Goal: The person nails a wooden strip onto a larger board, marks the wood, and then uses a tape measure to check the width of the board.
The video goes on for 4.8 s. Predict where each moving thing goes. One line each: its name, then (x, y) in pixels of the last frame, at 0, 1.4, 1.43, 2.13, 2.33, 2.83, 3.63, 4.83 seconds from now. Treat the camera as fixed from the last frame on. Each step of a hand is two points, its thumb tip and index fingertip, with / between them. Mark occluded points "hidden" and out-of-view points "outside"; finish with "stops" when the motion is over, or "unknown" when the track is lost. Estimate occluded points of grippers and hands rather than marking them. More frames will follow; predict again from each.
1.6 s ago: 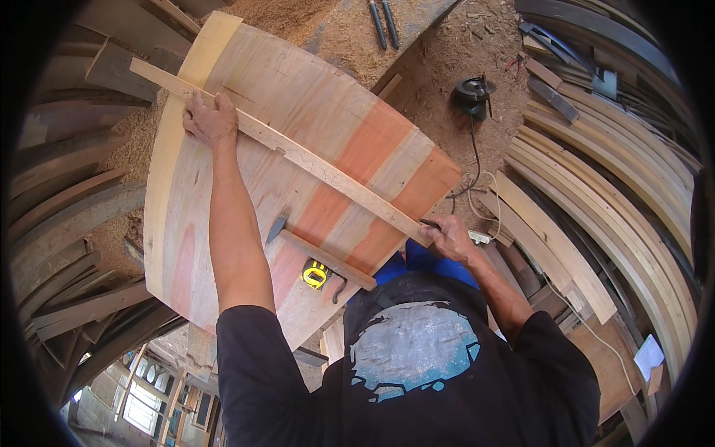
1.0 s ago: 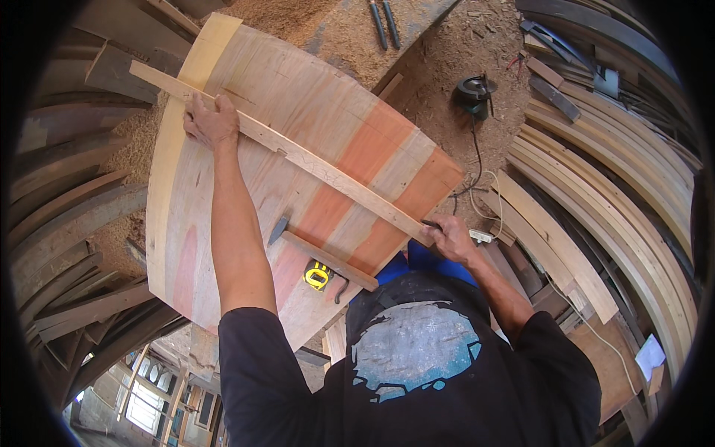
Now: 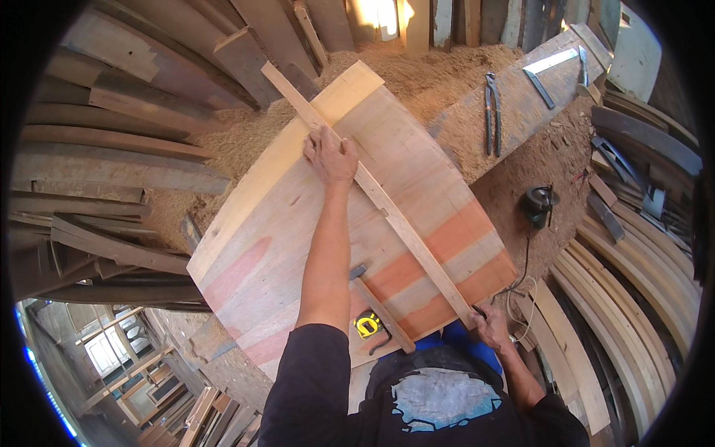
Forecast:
hammer with wooden handle: (379, 307) (379, 307) (379, 307) (379, 307) (379, 307) (379, 307) (379, 307) (457, 278)
black pencil: (479, 312) (481, 312) (481, 311) (481, 311) (481, 311) (475, 208) (464, 151) (464, 151)
right hand: (474, 317)/(477, 313) (475, 318)/(475, 311) (475, 318)/(475, 311) (476, 318)/(478, 314) (477, 317)/(480, 314) (482, 219)/(477, 204) (401, 302)/(399, 286) (466, 309)/(465, 294)

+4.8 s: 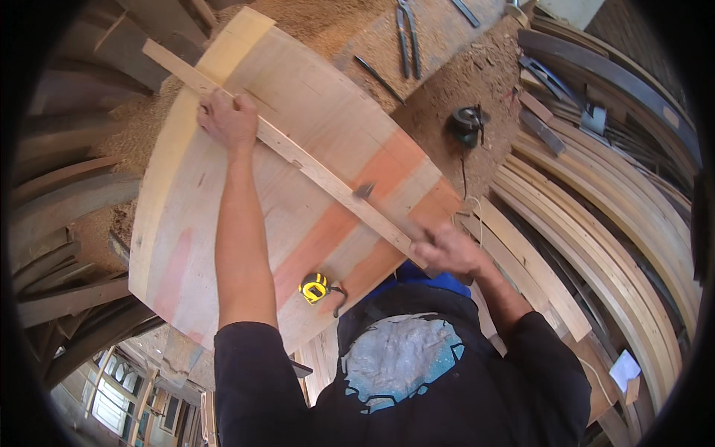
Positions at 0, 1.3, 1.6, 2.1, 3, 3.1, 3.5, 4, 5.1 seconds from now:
hammer with wooden handle: (397, 218) (229, 80) (223, 83) (224, 77) (375, 127) (392, 146) (428, 165) (436, 226) (425, 224)
long wooden strip: (299, 158) (282, 138) (279, 138) (277, 137) (289, 146) (290, 154) (290, 154) (300, 156) (299, 155)
left hand: (236, 100)/(219, 91) (247, 96)/(230, 87) (247, 96)/(229, 87) (247, 96)/(224, 86) (241, 95)/(214, 88) (240, 109)/(211, 104) (366, 231)/(336, 218) (395, 246)/(381, 218) (396, 243)/(381, 217)
right hand: (415, 250)/(409, 232) (261, 95)/(238, 67) (253, 94)/(233, 67) (255, 92)/(235, 64) (380, 147)/(379, 113) (397, 164)/(394, 137) (436, 191)/(439, 179) (422, 253)/(429, 240) (416, 245)/(420, 234)

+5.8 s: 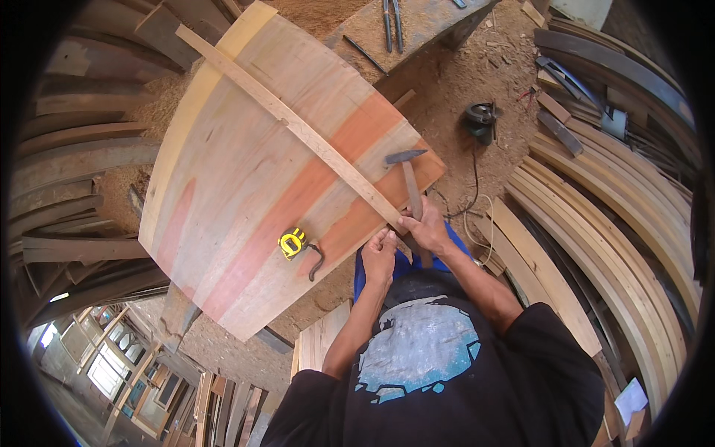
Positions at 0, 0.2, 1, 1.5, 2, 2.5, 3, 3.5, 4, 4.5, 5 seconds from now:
long wooden strip: (290, 120) (291, 120) (291, 121) (290, 121) (289, 114) (286, 114) (292, 112) (289, 105) stops
left hand: (392, 231)/(391, 231) (390, 225)/(395, 224) (392, 224)/(397, 218) (391, 224)/(396, 220) (391, 221)/(399, 222) (383, 214)/(373, 217) (389, 210)/(378, 212) (387, 204)/(375, 209) stops
right hand: (403, 220)/(409, 208) (403, 221)/(410, 208) (404, 222)/(411, 210) (403, 222)/(410, 210) (405, 218)/(413, 207) (399, 218)/(410, 206) (414, 209)/(423, 200) (427, 217)/(417, 189) (422, 216)/(413, 186) (424, 211)/(414, 185) (421, 216)/(412, 191)

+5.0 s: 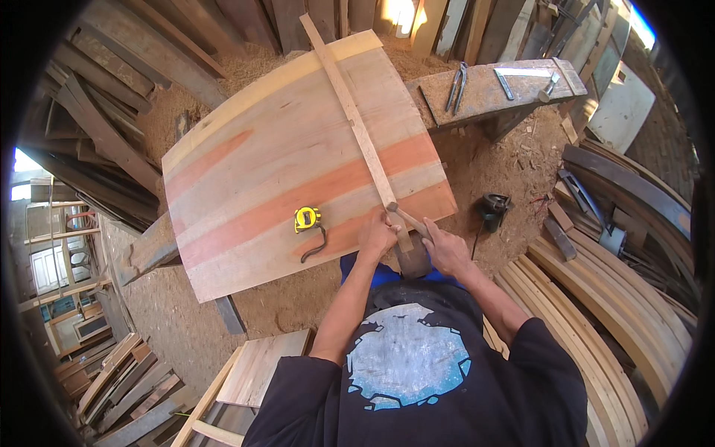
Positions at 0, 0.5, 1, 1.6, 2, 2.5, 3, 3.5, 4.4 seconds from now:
hammer with wooden handle: (417, 225) (433, 217) (430, 170) (412, 158) (412, 166) (384, 116) (365, 103) (362, 90) (363, 104)
left hand: (398, 228)/(387, 226) (396, 227)/(385, 224) (369, 147)/(342, 134) (357, 157)/(340, 139) (364, 119)/(334, 107) (357, 110)/(334, 96) stops
right hand: (426, 241)/(427, 215) (437, 233)/(438, 212) (434, 185)/(440, 157) (413, 161)/(410, 150) (413, 175)/(422, 155) (385, 114)/(389, 94) (367, 98)/(372, 86) (371, 89)/(370, 67) (374, 110)/(372, 91)

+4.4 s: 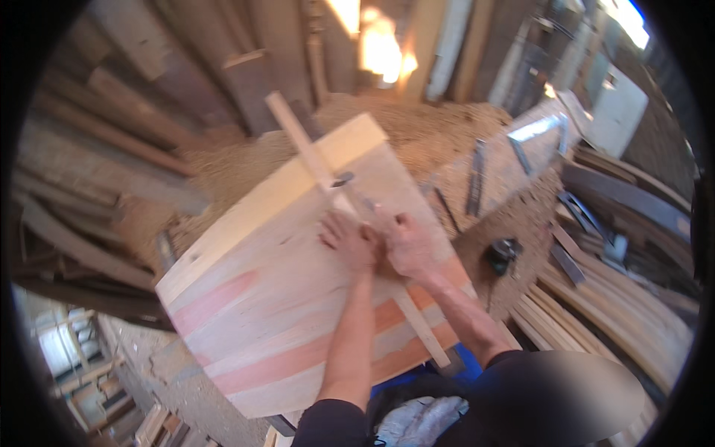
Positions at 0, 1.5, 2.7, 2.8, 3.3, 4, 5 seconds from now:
hammer with wooden handle: (366, 210) (401, 235) stops
metal pincers: (476, 177) (510, 164) (511, 172) (511, 172) (507, 170) (513, 169) (515, 173)
left hand: (364, 226)/(333, 213) (341, 229)/(317, 216) (342, 229)/(318, 215) (343, 229)/(319, 215) (341, 229)/(318, 215) (338, 228)/(316, 216) (341, 229)/(323, 214)
right hand: (389, 235)/(381, 210) (490, 199)/(500, 181) (470, 198)/(472, 189) (482, 192)/(484, 185) (501, 195)/(514, 182) (506, 198)/(520, 184) (467, 245)/(464, 240)

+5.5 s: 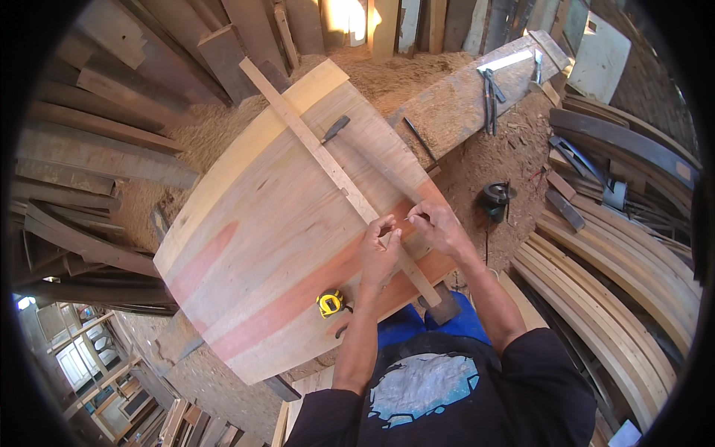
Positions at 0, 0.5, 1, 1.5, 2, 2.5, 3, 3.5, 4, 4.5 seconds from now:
hammer with wooden handle: (372, 163) (372, 163) (372, 163) (372, 163) (372, 163) (374, 148) (404, 208) (395, 209) (404, 197) (412, 188)
small nail: (407, 218) (389, 225) (373, 228) (370, 217) (376, 209) (370, 215) (367, 213) (365, 209) hidden hidden
left hand: (398, 230)/(393, 220) (389, 228)/(386, 224) (374, 225)/(371, 222) (367, 222)/(366, 216) (373, 213)/(369, 211) (372, 218)/(370, 220) (367, 216)/(366, 218) (366, 216)/(365, 217) (363, 215)/(364, 217) (363, 215)/(359, 218)
right hand: (414, 220)/(415, 218) (396, 225)/(397, 224) (391, 218)/(390, 217) (383, 215)/(383, 213) (386, 209)/(387, 202) (401, 175)/(399, 157) (434, 221)/(413, 196) (427, 217)/(403, 200) (430, 211)/(413, 188) (439, 206)/(428, 184)

